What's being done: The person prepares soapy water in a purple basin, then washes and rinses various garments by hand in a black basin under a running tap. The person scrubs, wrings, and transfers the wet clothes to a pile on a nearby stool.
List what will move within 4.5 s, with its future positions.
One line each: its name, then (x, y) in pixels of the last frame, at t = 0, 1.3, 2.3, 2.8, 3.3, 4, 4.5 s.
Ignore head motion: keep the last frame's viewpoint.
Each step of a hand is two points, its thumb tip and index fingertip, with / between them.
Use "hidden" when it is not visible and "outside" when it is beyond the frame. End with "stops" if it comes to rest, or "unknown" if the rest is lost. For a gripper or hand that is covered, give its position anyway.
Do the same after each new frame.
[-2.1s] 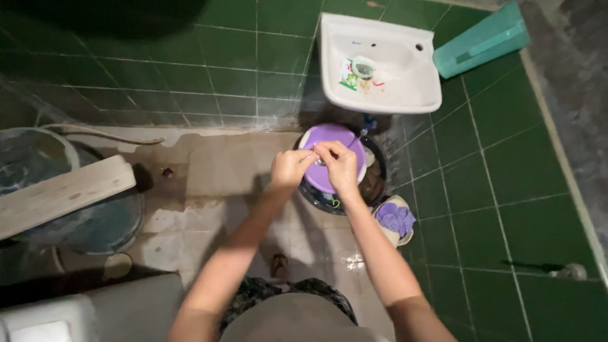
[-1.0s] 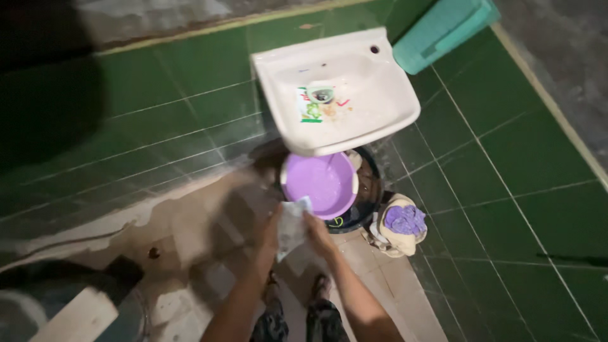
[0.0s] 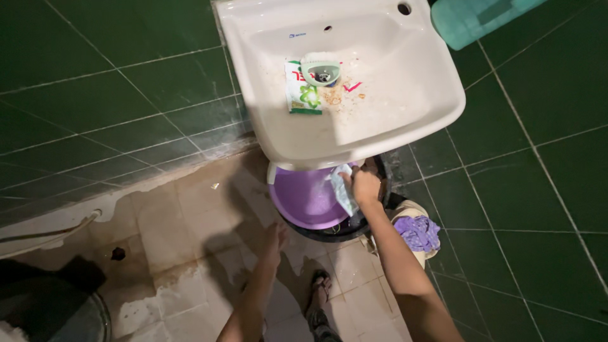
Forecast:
white detergent sachet: (344, 189) (355, 191) (429, 137) (329, 146) hidden hidden hidden
purple plastic basin: (312, 190) (312, 190) (312, 190) (312, 190) (312, 190) (311, 204) (310, 208)
left hand: (277, 218)/(283, 219) (311, 208)/(314, 209) (376, 150)/(387, 144) (322, 197)/(308, 166) (282, 183)/(274, 162) (274, 192)/(275, 173) (274, 194)/(275, 175)
right hand: (341, 175)/(354, 176) (363, 176)/(365, 181) (399, 210)/(381, 200) (352, 228)/(346, 228) (311, 197)/(321, 180) (291, 188)/(295, 173) (297, 197)/(302, 184)

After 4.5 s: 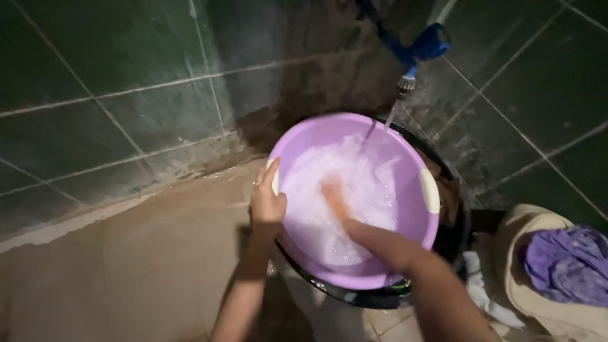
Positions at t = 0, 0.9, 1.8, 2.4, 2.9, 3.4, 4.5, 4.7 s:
right hand: (312, 214)/(317, 195) (306, 211)/(309, 196) (306, 218)/(303, 208) (309, 210)/(308, 201) (320, 229)/(317, 223) (318, 234)/(313, 232) (415, 197)/(426, 180) (417, 199)/(427, 182)

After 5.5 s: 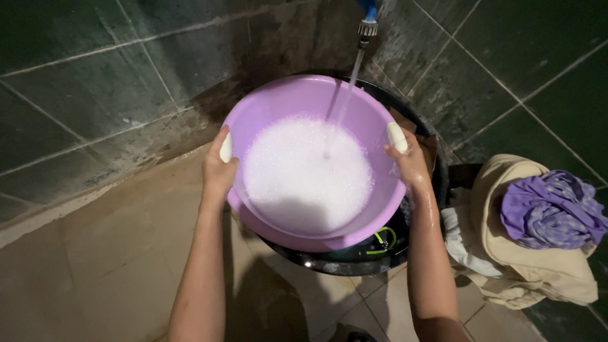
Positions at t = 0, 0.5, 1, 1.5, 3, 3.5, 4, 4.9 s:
purple plastic basin: (313, 163) (314, 164) (314, 164) (314, 166) (135, 208) (133, 279) (137, 257) (137, 257)
cream garment: hidden hidden hidden hidden (348, 125) (348, 125) (348, 125) (356, 102)
left hand: (233, 161)/(227, 125) (234, 161)/(227, 126) (235, 162)/(228, 127) (233, 163)/(227, 128) outside (16, 323)/(6, 333) unknown
right hand: (386, 149)/(397, 130) (386, 148)/(396, 129) (387, 149)/(397, 130) (387, 151)/(398, 132) (260, 184)/(264, 168) (216, 239)/(225, 228) (236, 225)/(237, 220) (346, 160)/(349, 144)

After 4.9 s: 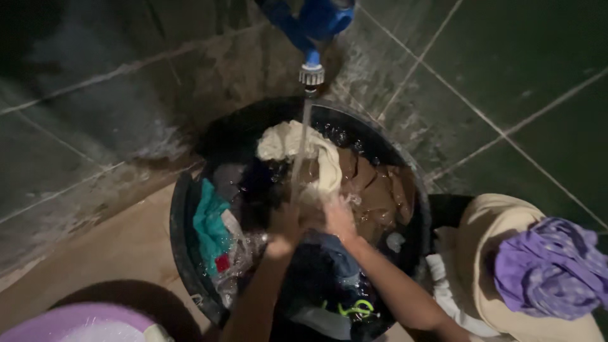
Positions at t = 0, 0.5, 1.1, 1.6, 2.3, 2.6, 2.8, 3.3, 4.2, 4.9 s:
cream garment: (312, 161) (305, 174) (356, 148) (310, 318) (283, 238) (285, 252) (280, 295) (316, 308) (298, 281) outside
left hand: (311, 216)/(299, 199) (305, 224)/(301, 215) (315, 199)/(271, 162) (236, 198)/(225, 195) (300, 251)/(279, 216) (296, 256)/(268, 217) (309, 262)/(257, 221) (289, 193)/(277, 165) (284, 201)/(294, 203) (177, 229)/(189, 202)
right hand: (316, 213)/(318, 193) (325, 192)/(322, 187) (442, 37)/(408, 32) (416, 173)/(404, 166) (298, 251)/(308, 214) (308, 227)/(310, 211) (311, 216)/(314, 191) (372, 237)/(374, 210) (319, 213)/(304, 207) (255, 273)/(241, 253)

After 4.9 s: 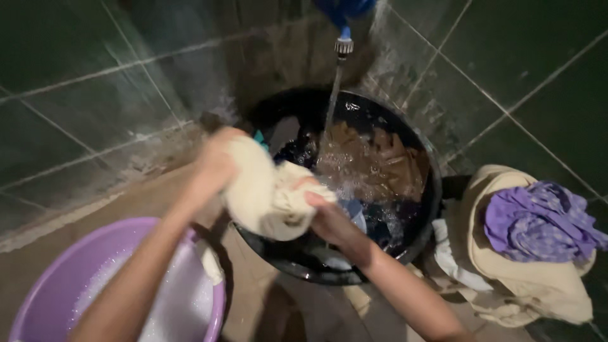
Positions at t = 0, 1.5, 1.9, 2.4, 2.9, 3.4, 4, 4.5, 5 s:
cream garment: (269, 192) (216, 287) stops
brown garment: (375, 163) (384, 156) (413, 137) (361, 138) (341, 169) (318, 180) (257, 196) (112, 277) (177, 305)
left hand: (247, 162)/(258, 142) (279, 218)/(276, 188) (375, 180)/(339, 162) (321, 122)/(328, 116) (305, 147)/(315, 143) (309, 152)/(315, 155) (256, 148)/(260, 144) (79, 240)/(75, 226) (149, 290)/(136, 282)
right hand: (305, 197)/(293, 185) (419, 136)/(414, 133) (489, 135)/(458, 113) (411, 179)/(393, 178) (350, 178)/(348, 163) (343, 175)/(347, 160) (289, 225)/(288, 212) (328, 169)/(322, 165) (394, 182)/(395, 181)

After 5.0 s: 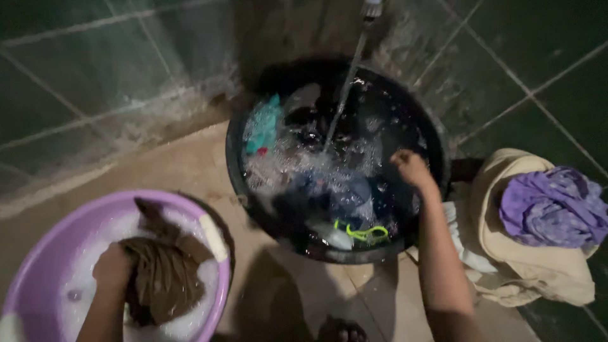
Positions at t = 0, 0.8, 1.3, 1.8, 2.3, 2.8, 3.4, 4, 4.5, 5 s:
brown garment: (163, 271) (145, 274) (146, 256) (127, 268) (127, 268) (127, 268) (127, 268) (127, 268) (127, 268) hidden
black garment: hidden (306, 128) (306, 128) (355, 123) (415, 97) (353, 122) (331, 133) (119, 216) (109, 239) hidden
left hand: (133, 255)/(120, 247) (156, 247)/(150, 247) (158, 217)/(153, 208) (290, 180)/(284, 153) (356, 101)/(345, 80) (351, 108)/(350, 88) (334, 108)/(339, 114) (112, 191)/(131, 169) (228, 142)/(233, 136) (354, 49)/(363, 59)
right hand: (392, 159)/(393, 158) (360, 181)/(368, 176) (314, 153)/(321, 128) (367, 120)/(368, 102) (459, 112)/(470, 77) (383, 106)/(355, 103) (342, 131)/(355, 123) (268, 174)/(260, 173) (273, 119)/(270, 123) unknown

